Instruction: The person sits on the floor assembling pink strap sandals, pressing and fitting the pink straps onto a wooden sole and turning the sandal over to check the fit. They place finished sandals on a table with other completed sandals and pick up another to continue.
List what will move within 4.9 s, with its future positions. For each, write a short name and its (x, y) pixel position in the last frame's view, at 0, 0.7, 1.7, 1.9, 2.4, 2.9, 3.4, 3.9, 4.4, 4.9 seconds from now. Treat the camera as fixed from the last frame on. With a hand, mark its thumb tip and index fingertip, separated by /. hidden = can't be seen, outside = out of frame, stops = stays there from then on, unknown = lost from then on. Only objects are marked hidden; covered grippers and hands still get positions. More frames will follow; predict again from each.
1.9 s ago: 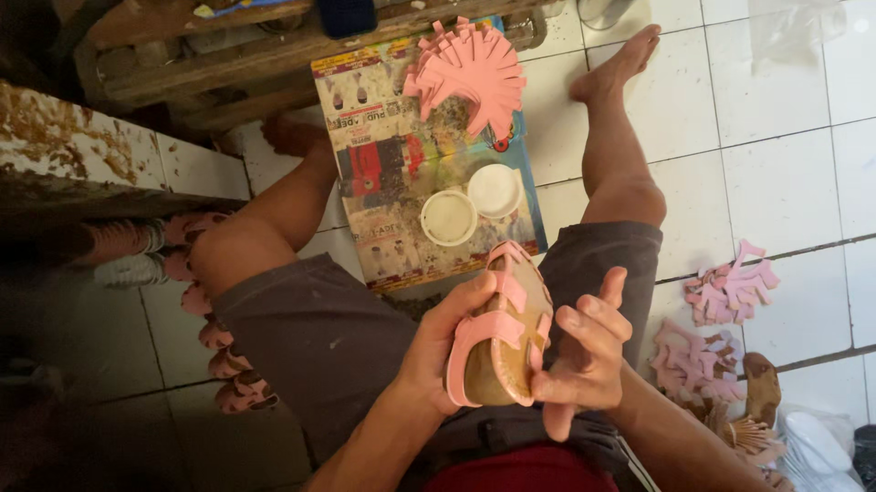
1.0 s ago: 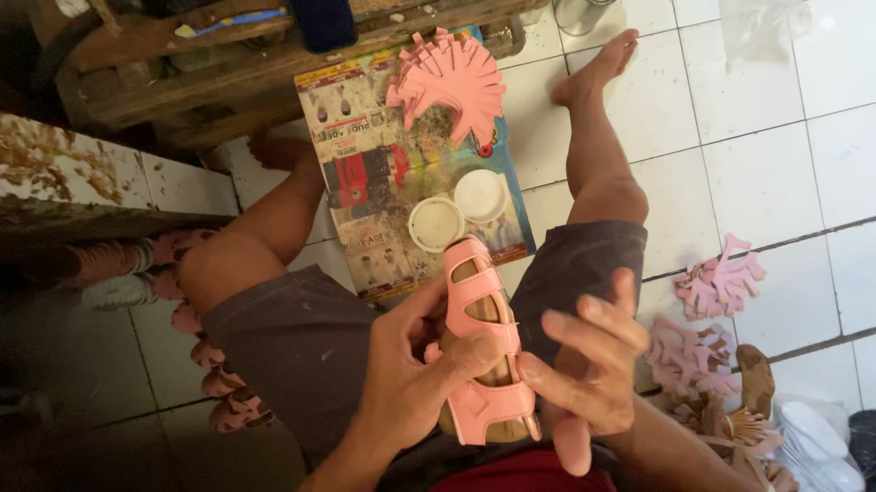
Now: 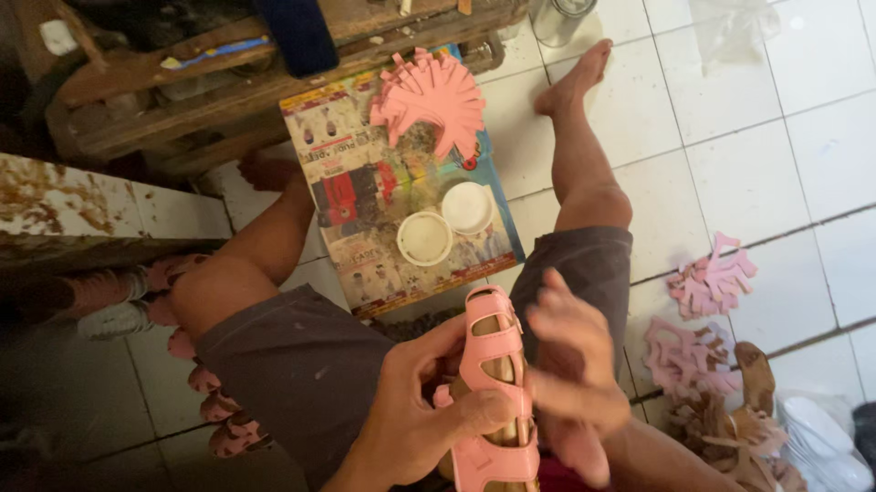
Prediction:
pink strap sandal on wooden last: (493, 394) (499, 397) (500, 380) (504, 376) (511, 377) (516, 379) (378, 333) (364, 344) (448, 344) (421, 313)
left hand: (501, 400)/(508, 329) (514, 432)/(521, 349) (522, 431)/(500, 305) (519, 423)/(502, 308) (500, 401)/(505, 318) (505, 397)/(511, 334) (333, 326)/(371, 287) (289, 310)/(363, 277) (404, 301)/(448, 307) (365, 299)/(399, 302)
right hand: (618, 479)/(534, 381) (604, 434)/(533, 347) (648, 461)/(566, 378) (652, 475)/(571, 384) (639, 454)/(557, 371) (643, 458)/(550, 376) (456, 288)/(448, 261) (449, 280)/(461, 277) (454, 374)/(452, 288) (451, 472)/(423, 370)

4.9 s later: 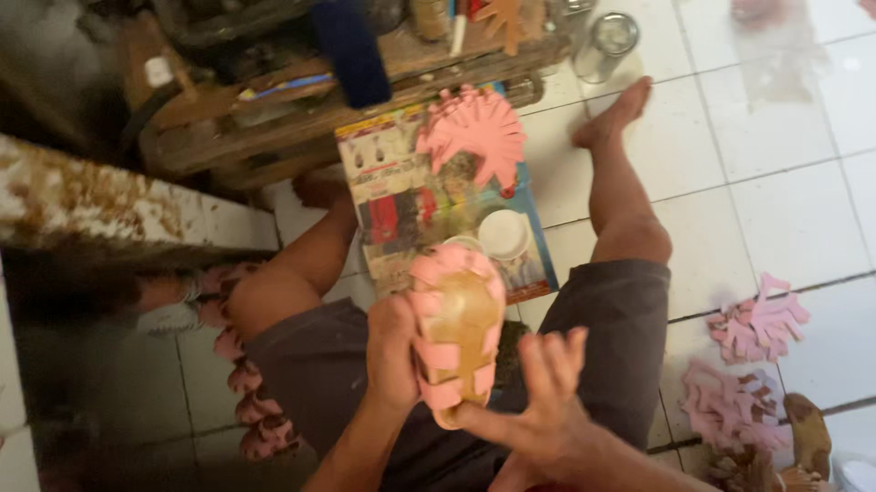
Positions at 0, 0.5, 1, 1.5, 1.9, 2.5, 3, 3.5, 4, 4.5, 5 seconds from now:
pink strap sandal on wooden last: (456, 332) (416, 344) (255, 399) outside outside outside hidden hidden hidden hidden hidden
pink strap sandal on wooden last: hidden hidden hidden hidden hidden hidden (217, 363) (207, 298) (440, 393) (484, 409) (487, 410)
left hand: (405, 314)/(436, 320) (338, 315)/(411, 279) (239, 374)/(271, 341) (305, 341)/(309, 337) (299, 344)/(289, 327) (144, 317)/(169, 327) (163, 362)/(183, 358) (178, 308)/(181, 264) (478, 413)/(473, 408) (494, 421)/(520, 441) (499, 426)/(517, 424)
right hand: outside/(457, 387) outside/(487, 368) (322, 464)/(251, 296) outside (100, 489)/outside (535, 271)/(543, 231) (484, 295)/(481, 257) (456, 285)/(455, 257) (585, 393)/(492, 326) (615, 429)/(534, 359) (506, 420)/(515, 369)

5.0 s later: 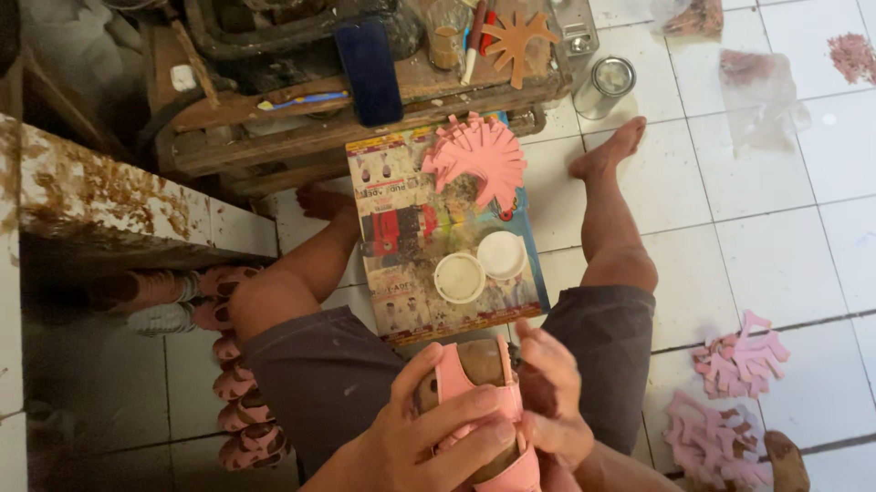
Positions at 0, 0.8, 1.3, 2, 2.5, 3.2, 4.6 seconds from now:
pink strap sandal on wooden last: (482, 417) (494, 417) (488, 405) (478, 400) (478, 398) (418, 354) (476, 362)
left hand: (492, 434)/(510, 431) (498, 446)/(507, 432) (504, 451)/(512, 454) (500, 444)/(504, 450) (496, 428)/(492, 431) (443, 366)/(423, 358) (492, 384)/(477, 341)
right hand: (502, 421)/(514, 372) (586, 443)/(527, 375) (569, 465)/(517, 385) (582, 429)/(511, 364) (561, 461)/(498, 384) (455, 308)/(460, 276) (591, 488)/(534, 404)

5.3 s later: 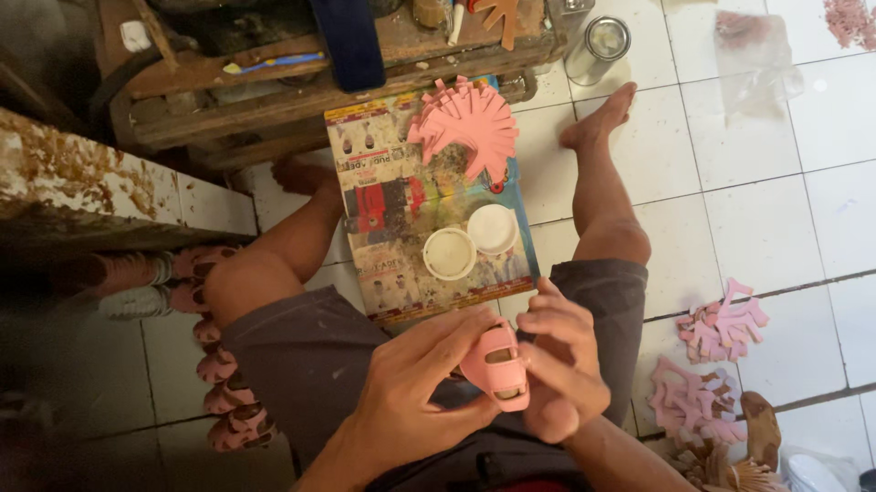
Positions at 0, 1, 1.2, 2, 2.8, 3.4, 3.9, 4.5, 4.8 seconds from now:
pink strap sandal on wooden last: (493, 364) (485, 361) (437, 350) (467, 357) (491, 381) (494, 360) (491, 348) (487, 341) (491, 348)
left hand: (494, 387)/(485, 310) (500, 410)/(493, 318) (449, 361)/(444, 297) (490, 401)/(481, 299) (512, 378)/(509, 310) (500, 332)/(511, 309) (487, 314)/(506, 306) (482, 296)/(506, 315) (478, 294)/(511, 317)
right hand: (578, 419)/(520, 348) (587, 452)/(528, 367) (474, 294)/(470, 271) (533, 390)/(490, 316) (555, 396)/(531, 330) (507, 389)/(531, 334) (566, 425)/(520, 352) (543, 392)/(509, 352) (573, 466)/(517, 389)

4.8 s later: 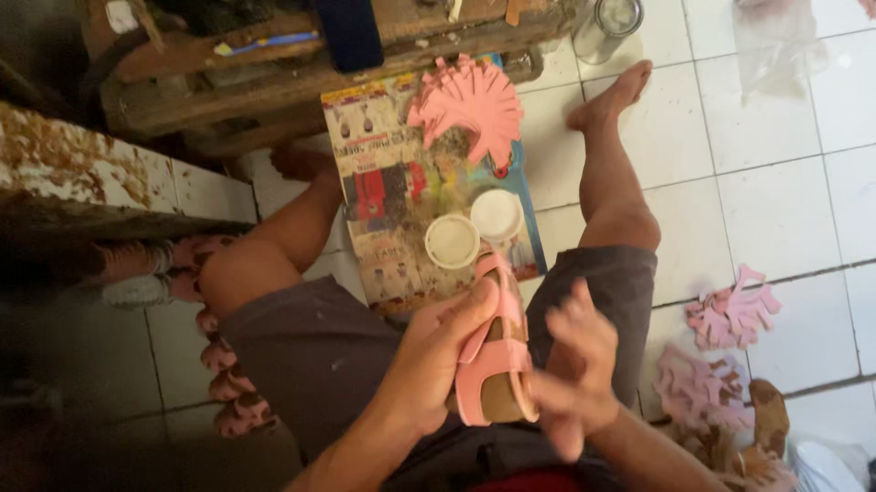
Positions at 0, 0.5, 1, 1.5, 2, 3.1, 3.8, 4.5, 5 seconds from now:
pink strap sandal on wooden last: (493, 342) (505, 348) (509, 351) (507, 353) (517, 367) (548, 401) (562, 398) (564, 403) (384, 322)
left hand: (479, 285)/(513, 309) (490, 284)/(533, 303) (516, 328)/(525, 304) (522, 334)/(518, 299) (532, 352)/(524, 299) (578, 452)/(559, 343) (577, 453)/(549, 330) (563, 417)/(561, 373) (359, 317)/(379, 289)
right hand: (577, 463)/(520, 384) outside/(518, 395) (599, 441)/(532, 352) (594, 440)/(544, 351) (613, 450)/(554, 349) (667, 476)/(605, 368) (712, 471)/(617, 377) (723, 479)/(625, 391) (469, 291)/(465, 263)

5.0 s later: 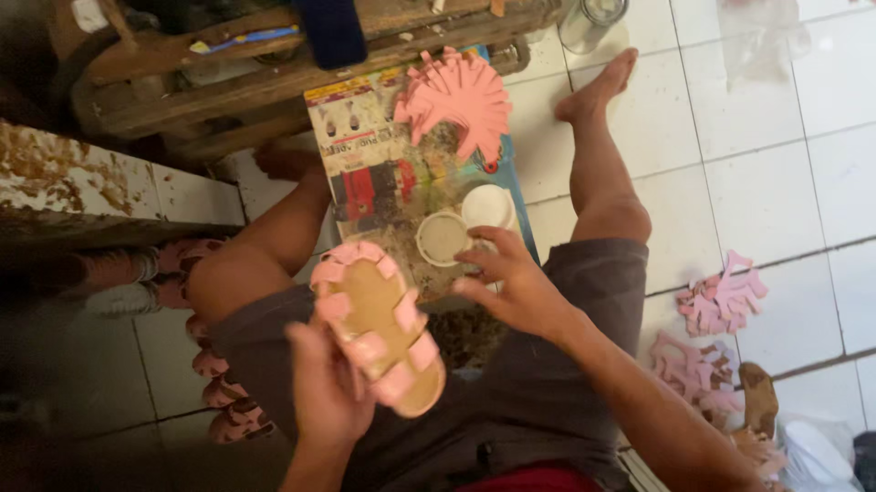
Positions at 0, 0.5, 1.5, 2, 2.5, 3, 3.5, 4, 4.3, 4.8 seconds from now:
pink strap sandal on wooden last: (378, 328) (407, 338) (477, 356) (455, 343) (279, 362) outside outside outside outside outside
left hand: (352, 324)/(371, 294) (336, 300)/(413, 277) (442, 304)/(474, 321) (423, 301)/(454, 316) (170, 428)/(215, 332) outside outside outside outside outside
right hand: (462, 289)/(457, 261) (517, 276)/(490, 283) (494, 481)/(468, 369) (470, 430)/(460, 363) (343, 415)/(373, 261) outside outside outside outside outside

